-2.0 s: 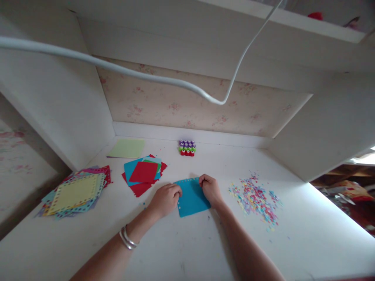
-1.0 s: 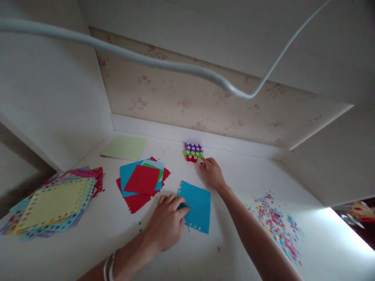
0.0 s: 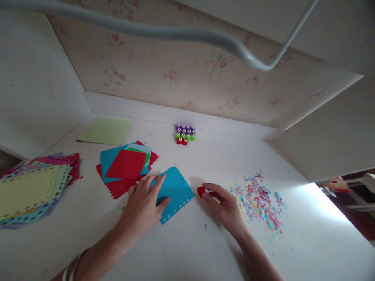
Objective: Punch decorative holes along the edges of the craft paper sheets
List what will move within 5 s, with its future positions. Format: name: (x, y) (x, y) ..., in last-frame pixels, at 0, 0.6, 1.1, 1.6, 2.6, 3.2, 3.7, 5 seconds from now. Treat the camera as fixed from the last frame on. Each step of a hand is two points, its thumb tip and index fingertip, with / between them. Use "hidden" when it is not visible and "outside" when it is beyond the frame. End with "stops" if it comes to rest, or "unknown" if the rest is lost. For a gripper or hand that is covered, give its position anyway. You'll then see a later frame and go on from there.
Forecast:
blue paper sheet with punched edges: (172, 194) (169, 202) (170, 195) (175, 199) (175, 200) (177, 202) (175, 194) (172, 203)
small red craft punch: (202, 191) (203, 195) (202, 190) (198, 192) (198, 192) (195, 194) (194, 196) (191, 196)
left hand: (165, 194)/(164, 175) (164, 197)/(162, 177) (167, 190)/(162, 195) (172, 193)/(165, 201) (172, 194)/(165, 202) (175, 202)/(171, 190) (180, 219)/(183, 203) (181, 226)/(182, 212)
right hand: (205, 193)/(202, 188) (205, 198)/(200, 194) (205, 195)/(203, 190) (201, 199)/(199, 193) (201, 199)/(199, 194) (199, 201)/(194, 193) (225, 189)/(226, 211) (194, 187)/(209, 204)

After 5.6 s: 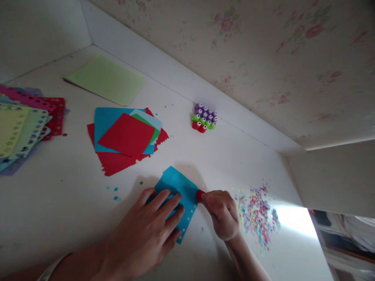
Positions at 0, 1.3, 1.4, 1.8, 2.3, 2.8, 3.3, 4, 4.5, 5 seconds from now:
blue paper sheet with punched edges: (176, 198) (176, 214) (176, 212) (173, 207) (174, 214) (150, 250) (151, 255) (155, 268) (157, 275) (154, 276)
small red craft punch: (200, 196) (204, 211) (203, 215) (201, 205) (200, 205) (187, 230) (200, 215) (212, 217) (221, 219) (221, 219)
left hand: (184, 228)/(187, 211) (181, 245)/(183, 223) (180, 244)/(185, 220) (179, 238)/(183, 216) (181, 235)/(185, 216) (176, 214)/(180, 208) (175, 212)/(177, 208) (180, 215)/(181, 213) (181, 220)/(182, 219) (180, 219)/(179, 218)
right hand: (209, 195)/(220, 216) (199, 191)/(210, 208) (201, 191)/(212, 208) (201, 210)/(200, 198) (200, 212)/(197, 202) (192, 236)/(182, 224) (201, 221)/(196, 206) (209, 225)/(202, 211) (186, 224)/(178, 219) (191, 222)/(184, 223)

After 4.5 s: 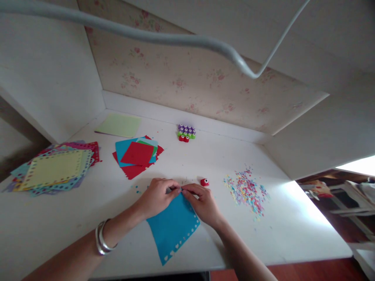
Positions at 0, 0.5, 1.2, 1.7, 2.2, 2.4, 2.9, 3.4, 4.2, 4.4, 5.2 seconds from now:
blue paper sheet with punched edges: (173, 224) (172, 226) (171, 225) (181, 208) (179, 195) (178, 191) (180, 189) (176, 191) (177, 186) stops
small red craft punch: (204, 183) (204, 183) (204, 183) (204, 182) (220, 164) (215, 165) stops
small red craft punch: (186, 140) (186, 140) (186, 140) (186, 140) (186, 140) (186, 140) (187, 139) (191, 158) (198, 183) stops
left hand: (181, 190)/(182, 191) (180, 189)/(180, 192) (178, 189)/(181, 189) (183, 205)/(186, 201) (176, 201)/(185, 205) (174, 197)/(184, 201) (180, 193)/(181, 181) (172, 187)/(173, 171) (174, 174)/(172, 177) (174, 174)/(171, 177) (173, 175)/(169, 180)
right hand: (184, 191)/(179, 191) (187, 190)/(184, 193) (239, 185)/(237, 182) (204, 182)/(201, 179) (221, 166)/(216, 164) (218, 166)/(212, 165) (190, 143)/(185, 135) (191, 158)/(188, 156) (198, 187)/(199, 180) (199, 187)/(199, 180) (197, 190)/(196, 183)

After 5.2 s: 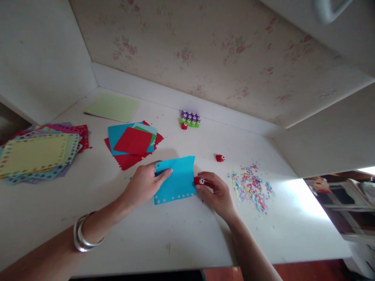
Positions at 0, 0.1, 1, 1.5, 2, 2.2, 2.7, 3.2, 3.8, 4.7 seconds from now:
small red craft punch: (199, 180) (199, 182) (193, 188) stops
left hand: (172, 169)/(167, 173) (172, 169)/(167, 173) (172, 169)/(164, 175) (172, 171)/(170, 151) (179, 191)/(183, 179) (179, 191)/(182, 180) (180, 190)/(184, 182) (186, 196)/(192, 191) (193, 197)/(200, 185) (186, 194)/(191, 182)
right hand: (198, 187)/(198, 179) (197, 187)/(197, 180) (192, 194)/(192, 187) (200, 188)/(195, 184) (196, 193)/(189, 190) (195, 193)/(189, 191) (208, 190)/(199, 194) (202, 197)/(197, 200) (198, 198)/(201, 206) (195, 198)/(192, 189)

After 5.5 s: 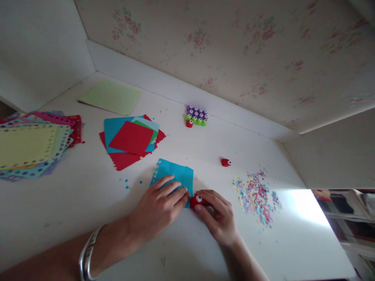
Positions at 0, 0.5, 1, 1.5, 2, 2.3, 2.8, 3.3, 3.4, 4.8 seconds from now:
blue paper sheet with punched edges: (173, 180) (172, 179) (172, 179) (172, 180) (171, 178) (170, 176) (172, 174) (172, 174) (172, 174) (172, 168)
small red craft punch: (196, 201) (195, 200) (194, 199) (196, 199) (201, 200) (206, 191) (215, 186) (211, 188) (212, 187) (229, 164)
left hand: (185, 201)/(190, 197) (184, 199)/(188, 197) (184, 200)/(187, 198) (184, 199)/(188, 198) (184, 198)/(189, 194) (183, 198)/(188, 193) (186, 201)/(189, 193) (187, 201)/(190, 192) (186, 200)/(190, 193) (180, 180)/(183, 182)
right hand: (198, 206)/(195, 197) (193, 214)/(192, 192) (192, 209)/(192, 192) (192, 208)/(193, 193) (202, 204)/(201, 195) (209, 194)/(205, 186) (215, 190)/(215, 180) (212, 191)/(211, 178) (211, 191)/(209, 182) (190, 190)/(188, 181)

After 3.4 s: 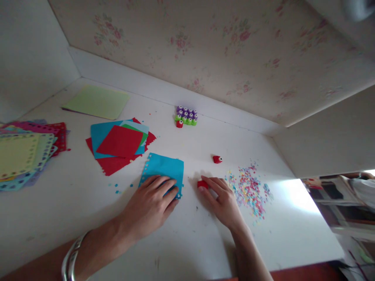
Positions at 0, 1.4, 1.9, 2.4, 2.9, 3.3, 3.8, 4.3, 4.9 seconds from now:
blue paper sheet with punched edges: (163, 175) (161, 170) (158, 173) (159, 171) (156, 172) (158, 171) (164, 171) stops
small red craft punch: (217, 159) (217, 159) (217, 159) (217, 159) (217, 159) (217, 159) (217, 159) (227, 160) (224, 161)
small red craft punch: (203, 184) (217, 160) stops
left hand: (178, 199)/(181, 192) (169, 179)/(173, 182) (172, 187)/(175, 187) (173, 190)/(176, 189) (170, 190)/(172, 193) (171, 192)/(173, 192) (177, 202)/(181, 194) stops
right hand: (203, 189)/(200, 180) (180, 189)/(178, 180) (180, 191)/(172, 187) (178, 193)/(172, 191) (181, 195)/(171, 192) (199, 191)/(195, 189) (242, 186)/(239, 180) (230, 162)/(225, 157) (228, 159)/(224, 156)

